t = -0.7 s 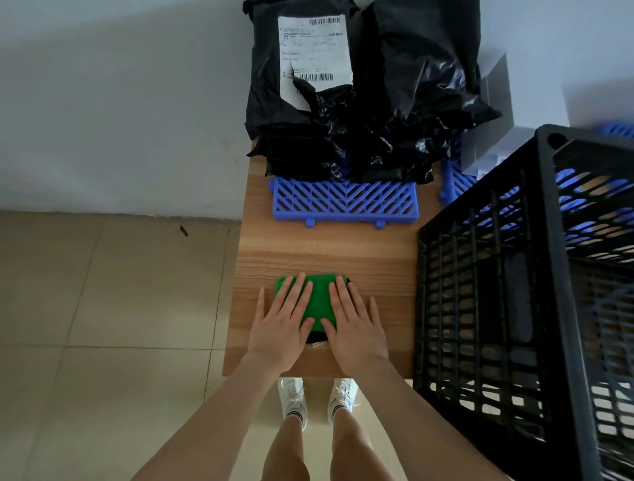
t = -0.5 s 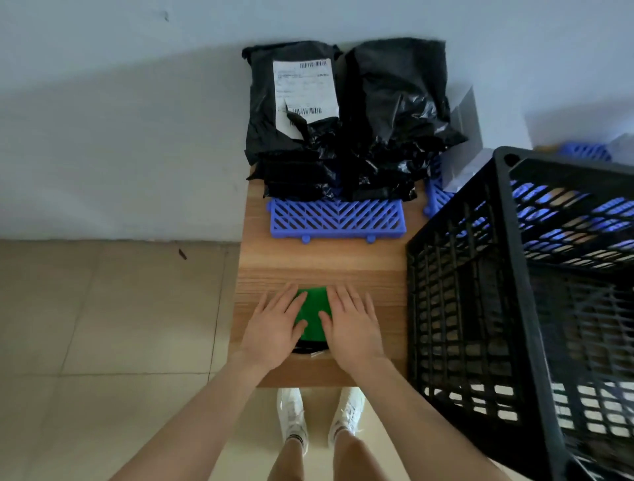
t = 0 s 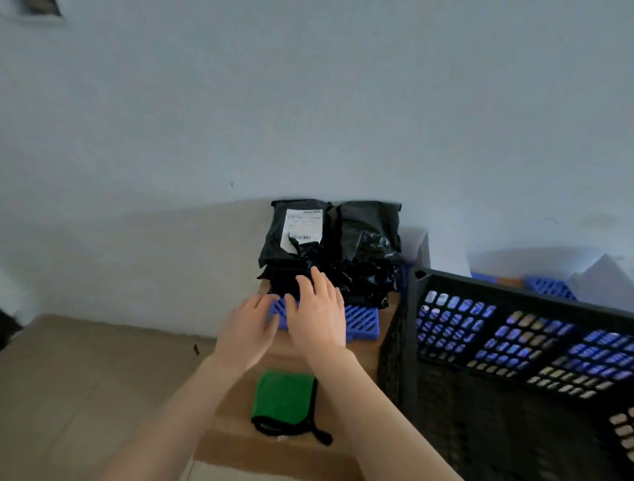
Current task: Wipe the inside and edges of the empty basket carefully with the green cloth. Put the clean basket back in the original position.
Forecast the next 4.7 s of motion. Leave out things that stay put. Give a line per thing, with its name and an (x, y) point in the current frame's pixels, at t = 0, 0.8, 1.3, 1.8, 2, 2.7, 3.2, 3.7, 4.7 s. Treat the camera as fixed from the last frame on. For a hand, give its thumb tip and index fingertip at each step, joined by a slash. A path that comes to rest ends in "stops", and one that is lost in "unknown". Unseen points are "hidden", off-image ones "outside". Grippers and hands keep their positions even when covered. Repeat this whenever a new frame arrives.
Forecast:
black plastic basket: (515, 397) (515, 397) (515, 397) (515, 397) (515, 397) (551, 439) (572, 468) outside outside
left hand: (275, 312)/(278, 298) (507, 258)/(504, 240) (515, 274)/(508, 256) (549, 383)/(517, 354) (567, 429)/(531, 399) outside outside outside outside
right hand: (289, 292)/(300, 272) (572, 273)/(562, 248) (570, 261)/(549, 242) (561, 309)/(528, 287) (556, 321)/(524, 299) (578, 315)/(551, 286) (625, 344)/(591, 312) outside outside

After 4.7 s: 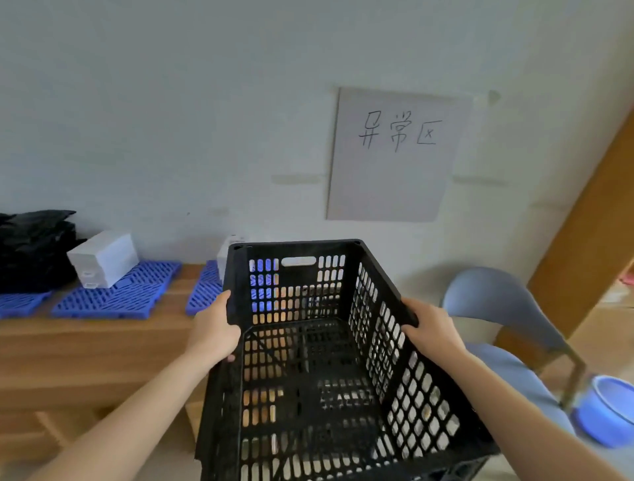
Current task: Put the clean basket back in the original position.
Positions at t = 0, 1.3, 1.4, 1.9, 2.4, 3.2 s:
black plastic basket: (319, 369) (354, 288) (353, 287) (352, 287) stops
left hand: (226, 324)/(222, 286) (309, 273)/(306, 256) (310, 274)/(306, 257) (310, 281)/(306, 262) (308, 279)/(305, 260) (312, 283)/(305, 259)
right hand: (407, 327)/(397, 299) (400, 277)/(399, 264) (399, 278)/(399, 265) (396, 279)/(396, 267) (393, 279)/(395, 268) (394, 284)/(395, 267)

